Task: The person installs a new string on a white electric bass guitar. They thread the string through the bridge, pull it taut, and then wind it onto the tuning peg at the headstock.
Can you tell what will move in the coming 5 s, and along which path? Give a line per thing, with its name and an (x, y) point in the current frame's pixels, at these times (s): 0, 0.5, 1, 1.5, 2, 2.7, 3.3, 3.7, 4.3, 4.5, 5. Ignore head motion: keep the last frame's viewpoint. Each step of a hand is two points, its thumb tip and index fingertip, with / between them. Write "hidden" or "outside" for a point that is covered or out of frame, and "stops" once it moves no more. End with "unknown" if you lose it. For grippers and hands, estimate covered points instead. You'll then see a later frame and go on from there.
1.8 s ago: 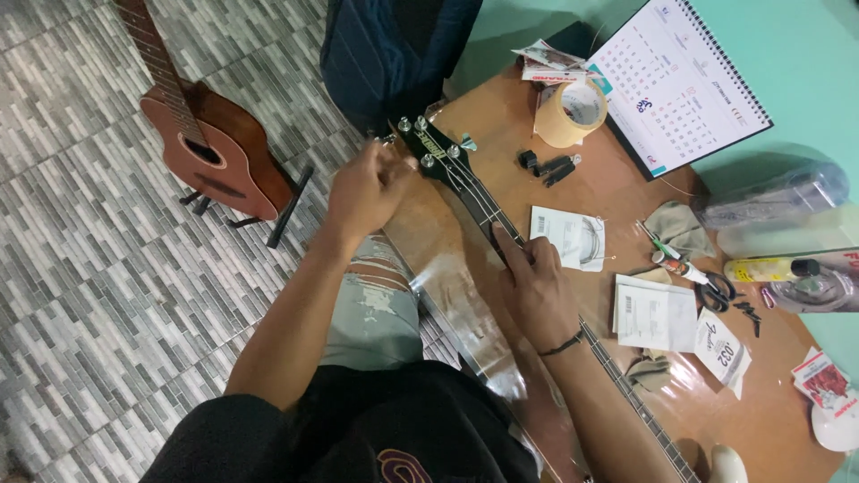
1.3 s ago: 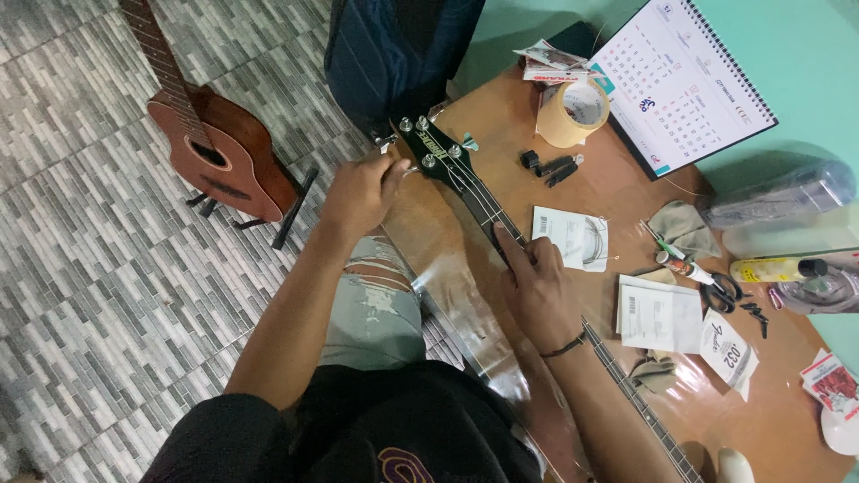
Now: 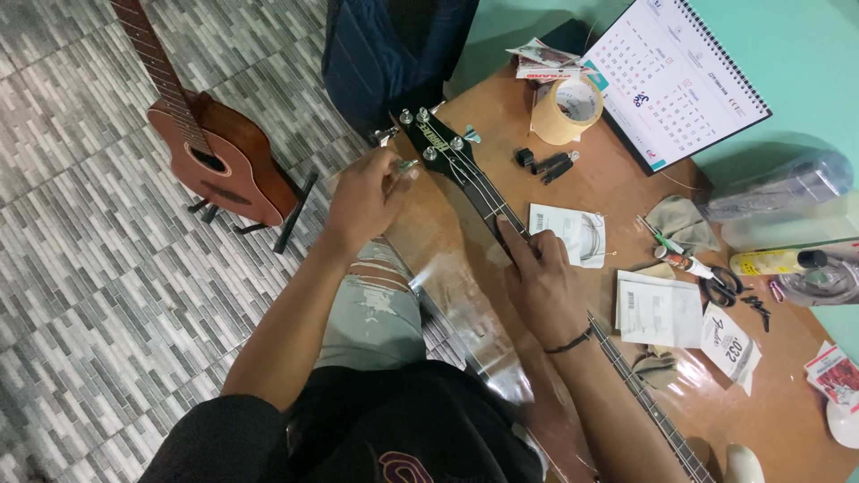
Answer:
left hand: (413, 171)/(403, 172) (408, 166)/(399, 163) (410, 175)/(394, 168) (428, 150)/(439, 177) (451, 153)/(417, 154) (453, 153)/(421, 153) (456, 148)/(425, 149) (418, 173)/(395, 145) (412, 173)/(394, 153) (406, 159)/(405, 173) (407, 158)/(403, 169)
right hand: (518, 259)/(502, 224) (519, 261)/(501, 223) (519, 259)/(504, 223) (522, 259)/(504, 224) (518, 258)/(503, 222) (480, 229)/(485, 181) (479, 203)/(462, 173) stops

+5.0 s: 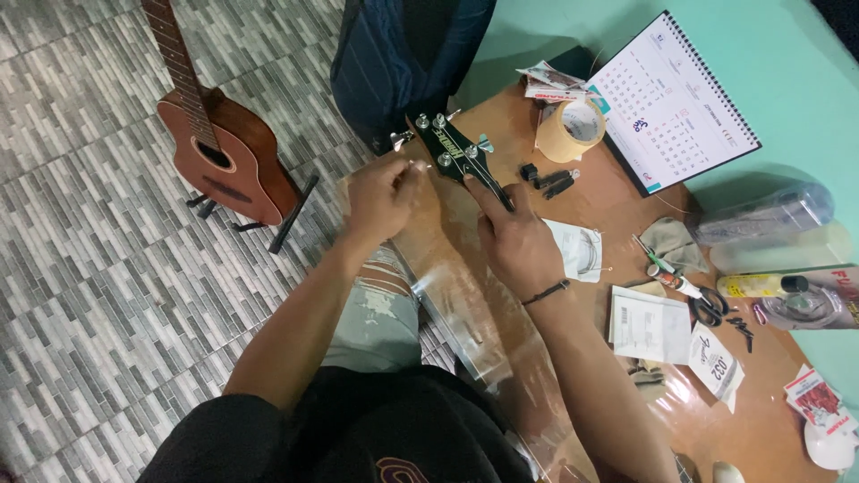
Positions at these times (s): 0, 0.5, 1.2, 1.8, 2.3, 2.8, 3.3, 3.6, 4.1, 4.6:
left hand: (418, 166)/(413, 176) (412, 153)/(416, 189) (424, 175)/(407, 157) (418, 166)/(410, 178) (411, 162)/(404, 184) (417, 156)/(417, 168) (402, 155)/(414, 181) (415, 161)/(411, 178) (411, 157)/(414, 193) (415, 160)/(416, 189)

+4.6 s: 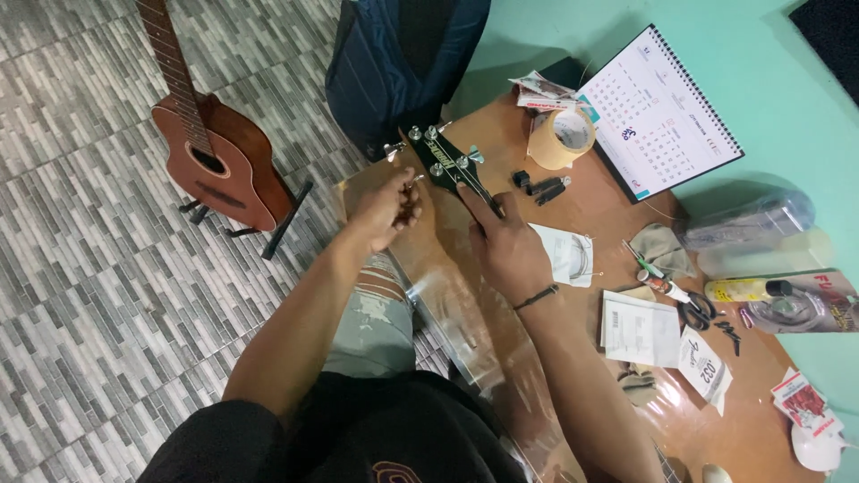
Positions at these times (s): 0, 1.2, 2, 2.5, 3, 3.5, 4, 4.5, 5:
chrome tuning key: (409, 181) (416, 180) (419, 187) (425, 187) (421, 187) (427, 178) (424, 177) (429, 180) (431, 171)
white electric bass guitar: (600, 370) (601, 370) (603, 377) (612, 382) (613, 381) stops
left hand: (412, 172)/(413, 200) (414, 170)/(406, 191) (418, 176)/(414, 196) (419, 190)/(416, 180) (416, 177)/(419, 194) (425, 170)/(419, 184) (423, 171)/(418, 186) (424, 178)/(427, 187) (430, 172)/(428, 181)
right hand: (482, 226)/(467, 194) (481, 225)/(472, 193) (481, 227)/(470, 194) (488, 222)/(476, 190) (485, 229)/(474, 195) (492, 224)/(478, 187) (489, 226)/(477, 192) (493, 224)/(481, 187) (495, 223)/(485, 181)

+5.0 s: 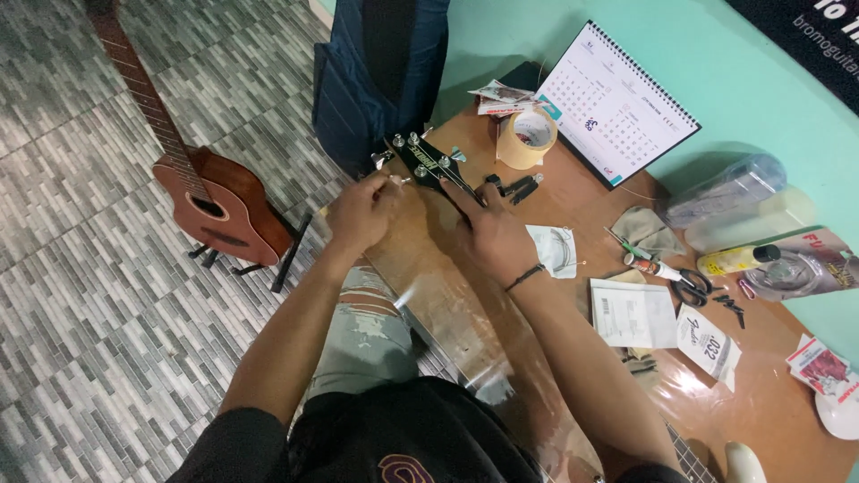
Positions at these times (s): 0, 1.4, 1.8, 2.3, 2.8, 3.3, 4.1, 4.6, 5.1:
chrome tuning key: (400, 181) (395, 193) (393, 190) (392, 191) (393, 190) (394, 186) (392, 193) (391, 200) (396, 180)
white electric bass guitar: (597, 352) (579, 357) (578, 357) (579, 356) (601, 375) (609, 384) (609, 388) (609, 384) (610, 379)
left hand: (399, 182)/(400, 191) (388, 178)/(401, 201) (395, 195)/(386, 185) (386, 173)/(393, 203) (386, 180)/(394, 202) (404, 193)/(387, 194) (388, 176)/(395, 211) (392, 209)/(391, 194) (397, 179)/(404, 194)
right hand: (465, 221)/(448, 183) (464, 205)/(470, 182) (461, 205)/(473, 181) (470, 212)/(479, 189) (532, 288)/(534, 287) (539, 293)/(537, 286) (535, 298)/(532, 289) (532, 299)/(532, 288) (539, 296)/(542, 285)

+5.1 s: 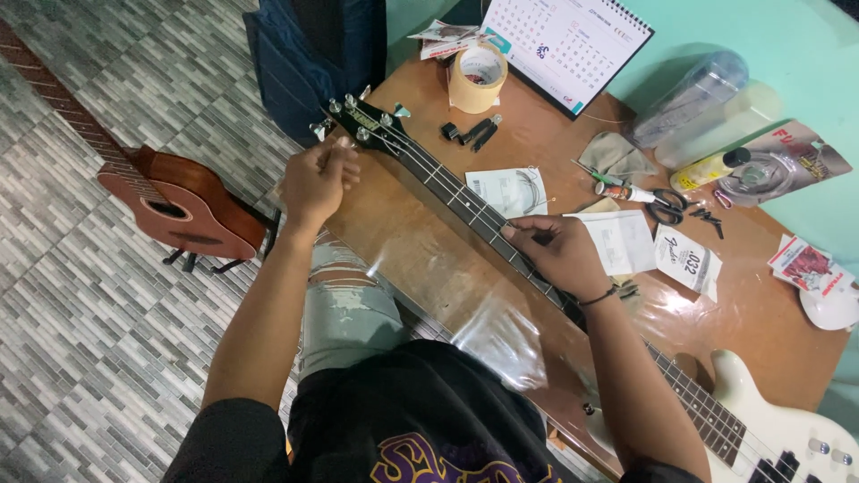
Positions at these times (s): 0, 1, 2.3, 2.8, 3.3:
white electric bass guitar: (588, 309) (589, 307) (583, 304) (582, 309) (603, 318)
left hand: (345, 143)/(356, 159) (339, 134)/(357, 162) (342, 145)/(344, 172) (338, 143)/(345, 173) (340, 142)/(354, 173)
right hand: (507, 239)/(510, 228) (506, 228)/(507, 224) (500, 232)/(502, 226) (487, 258)/(502, 227) (542, 322)/(553, 259)

